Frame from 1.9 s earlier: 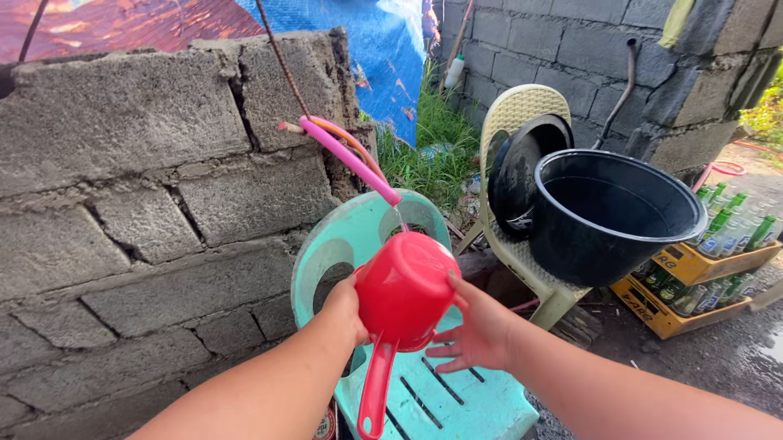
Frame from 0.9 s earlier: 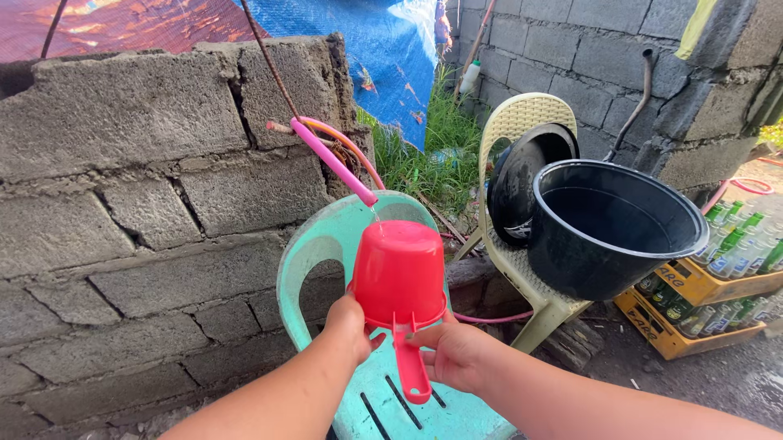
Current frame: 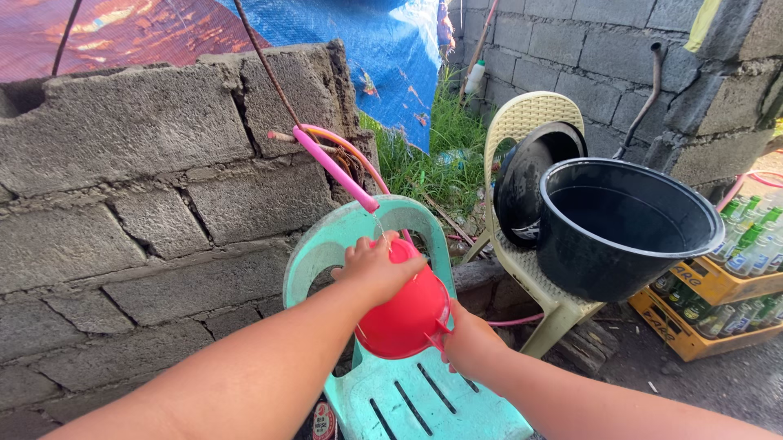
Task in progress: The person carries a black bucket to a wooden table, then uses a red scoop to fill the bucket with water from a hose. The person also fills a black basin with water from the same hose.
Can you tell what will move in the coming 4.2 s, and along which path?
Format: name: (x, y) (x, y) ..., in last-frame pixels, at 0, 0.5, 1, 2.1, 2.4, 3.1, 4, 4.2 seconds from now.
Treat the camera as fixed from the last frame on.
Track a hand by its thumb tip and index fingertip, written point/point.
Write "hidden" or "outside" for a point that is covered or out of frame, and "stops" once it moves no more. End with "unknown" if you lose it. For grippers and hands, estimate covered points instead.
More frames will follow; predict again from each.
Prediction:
red plastic scoop: (401, 306) (407, 294) (387, 284) (354, 285) (374, 280) (428, 262) (430, 273) (412, 279)
left hand: (422, 268)/(393, 235) (400, 259)/(367, 254) (357, 243)/(368, 261) (308, 295)/(325, 292) (334, 277)/(351, 279) (385, 257)/(391, 258) (378, 290)/(381, 280) (366, 300)/(373, 295)
right hand: (432, 333)/(437, 304) (447, 329)/(440, 321) (442, 309)/(437, 316) (429, 310)/(439, 305) (439, 334)/(455, 326) (461, 344)/(474, 353) (494, 359)/(490, 333) (487, 352)/(484, 327)

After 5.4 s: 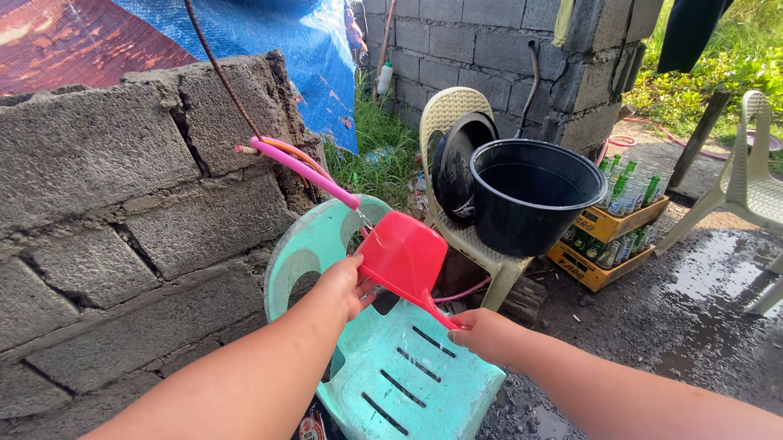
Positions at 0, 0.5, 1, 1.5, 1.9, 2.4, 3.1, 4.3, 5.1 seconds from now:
red plastic scoop: (404, 255) (387, 275) (393, 277) (401, 312) (422, 313) (379, 313) (386, 261) (396, 258) (409, 263)
left hand: (360, 257)/(367, 256) (404, 305)/(395, 318) (413, 313)/(411, 321) (368, 302)/(354, 297) (362, 280)/(342, 289) (423, 290)/(391, 270) (365, 301)/(360, 284) (392, 283)/(410, 284) (381, 295)/(392, 307)
right hand: (449, 337)/(445, 326) (445, 298)/(434, 338) (451, 284)/(455, 321) (456, 291)/(459, 321) (462, 295)/(465, 322) (448, 282)/(456, 315) (448, 270)/(457, 300) (424, 312)/(418, 336) (404, 310)/(405, 304)

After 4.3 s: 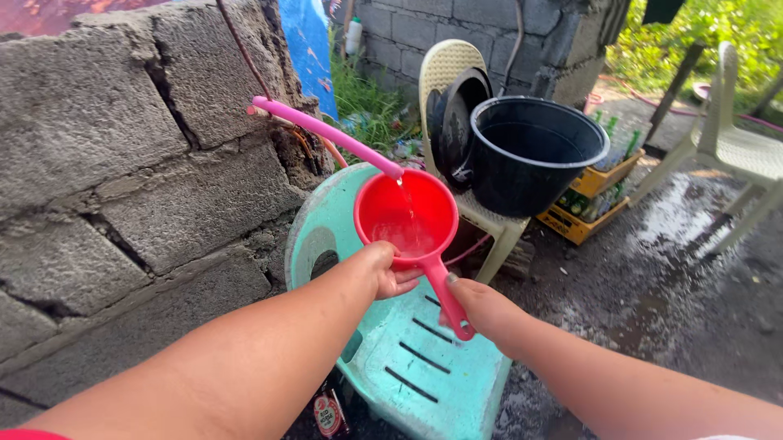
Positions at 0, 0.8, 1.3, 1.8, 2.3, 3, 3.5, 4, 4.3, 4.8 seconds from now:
red plastic scoop: (407, 221) (415, 225) (411, 236) (394, 224) (420, 232) (415, 252) (420, 248) (422, 253) (420, 253) (390, 250)
left hand: (402, 247)/(419, 246) (391, 261)/(401, 272) (367, 241)/(382, 245) (354, 248)/(368, 239) (374, 232)/(390, 227) (376, 208)/(379, 206) (415, 204)/(378, 206) (415, 212)/(374, 219) (409, 211)/(379, 216) (345, 218)/(339, 221)
right hand: (450, 272)/(444, 297) (416, 273)/(415, 267) (452, 263)/(446, 244) (472, 262)/(471, 228) (496, 279)/(489, 240) (489, 296)/(499, 279) (497, 287)/(504, 271) (503, 284)/(505, 266) (499, 283)/(503, 269) (472, 280)/(474, 260)

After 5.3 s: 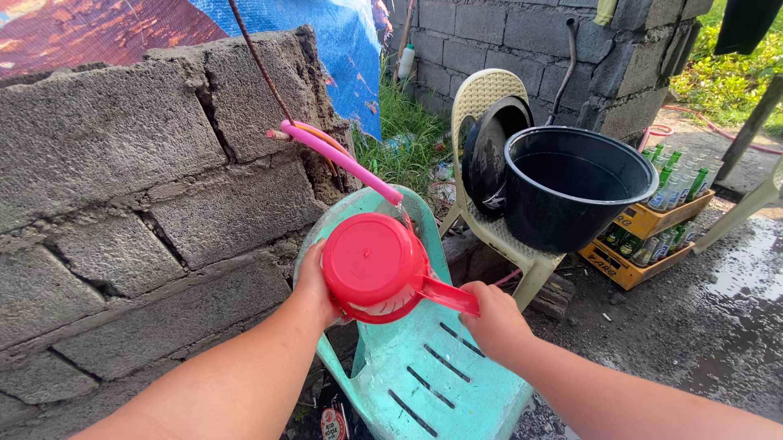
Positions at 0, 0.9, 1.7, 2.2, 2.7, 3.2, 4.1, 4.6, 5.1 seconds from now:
red plastic scoop: (376, 269) (429, 257) (460, 294) (458, 282) (460, 245) (437, 274) (406, 280) (400, 284) (407, 286)
left hand: (320, 244)/(355, 255) (374, 253)/(388, 251) (409, 283)/(408, 286) (409, 281)/(399, 288) (403, 226)/(416, 242) (394, 260)/(391, 268) (418, 325)/(402, 316) (426, 324)/(430, 285) (425, 329)/(411, 319)
right hand: (459, 318)/(462, 295) (471, 328)/(467, 297) (533, 335)/(517, 300) (541, 315)/(516, 284) (525, 309)/(510, 280) (481, 309)/(474, 329) (465, 310)/(474, 321) stops

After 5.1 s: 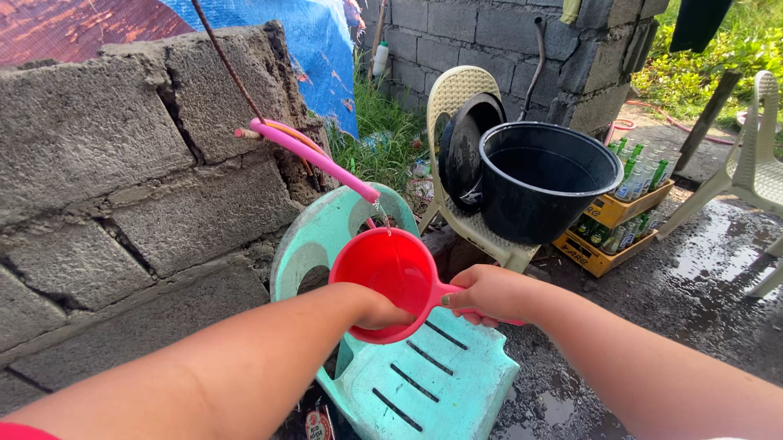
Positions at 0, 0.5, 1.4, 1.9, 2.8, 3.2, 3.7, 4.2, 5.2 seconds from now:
red plastic scoop: (384, 282) (407, 313) (406, 229) (447, 207) (471, 230) (452, 245) (471, 242) (489, 251) (488, 263)
left hand: (404, 324)/(390, 315) (397, 302)/(396, 301) (380, 257)/(387, 250) (402, 272)/(386, 254) (397, 270)/(405, 278) (388, 242)/(380, 276) (397, 261)/(412, 268) (408, 246)/(410, 257) (402, 241)/(397, 225)
right hand: (443, 303)/(457, 315) (457, 306)/(464, 325) (428, 277)/(423, 281) (453, 244)/(451, 239) (468, 268)/(453, 266) (451, 273)/(437, 273) (476, 270)/(459, 272) (486, 276)/(473, 274) (489, 283)/(472, 278)

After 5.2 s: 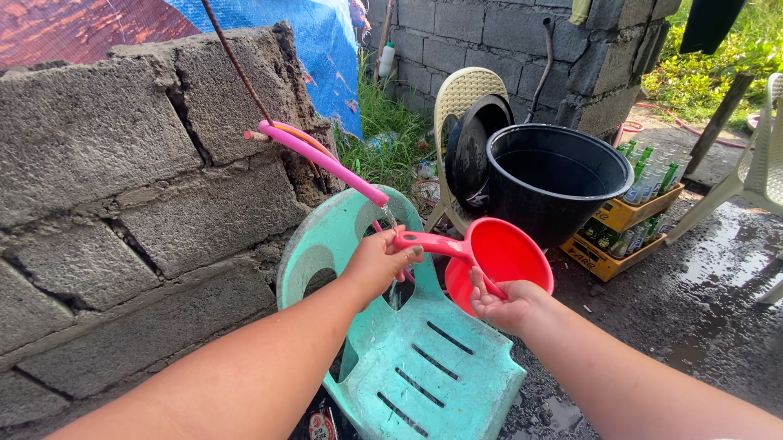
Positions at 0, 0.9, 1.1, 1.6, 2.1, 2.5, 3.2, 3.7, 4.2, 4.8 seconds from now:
red plastic scoop: (497, 266) (423, 270) (394, 258) (408, 262) (402, 278) (398, 267) (397, 267) (403, 268) (409, 264) (409, 263)
left hand: (410, 243)/(405, 227) (392, 275)/(393, 302) (382, 270)/(390, 290) (369, 264)/(366, 289) (370, 275)/(374, 286) (354, 253)/(353, 268) (358, 283)/(373, 280) (356, 265)/(334, 257) (390, 252)/(380, 224) (394, 252)/(379, 223)
right hand: (497, 287)/(480, 281) (443, 291)/(431, 299) (427, 269)/(413, 288) (445, 274)/(440, 284) (441, 273)/(437, 288) (441, 323)/(435, 319) (464, 355)/(432, 284) (475, 355)/(436, 289) (484, 351)/(440, 286) (486, 348)/(443, 283)

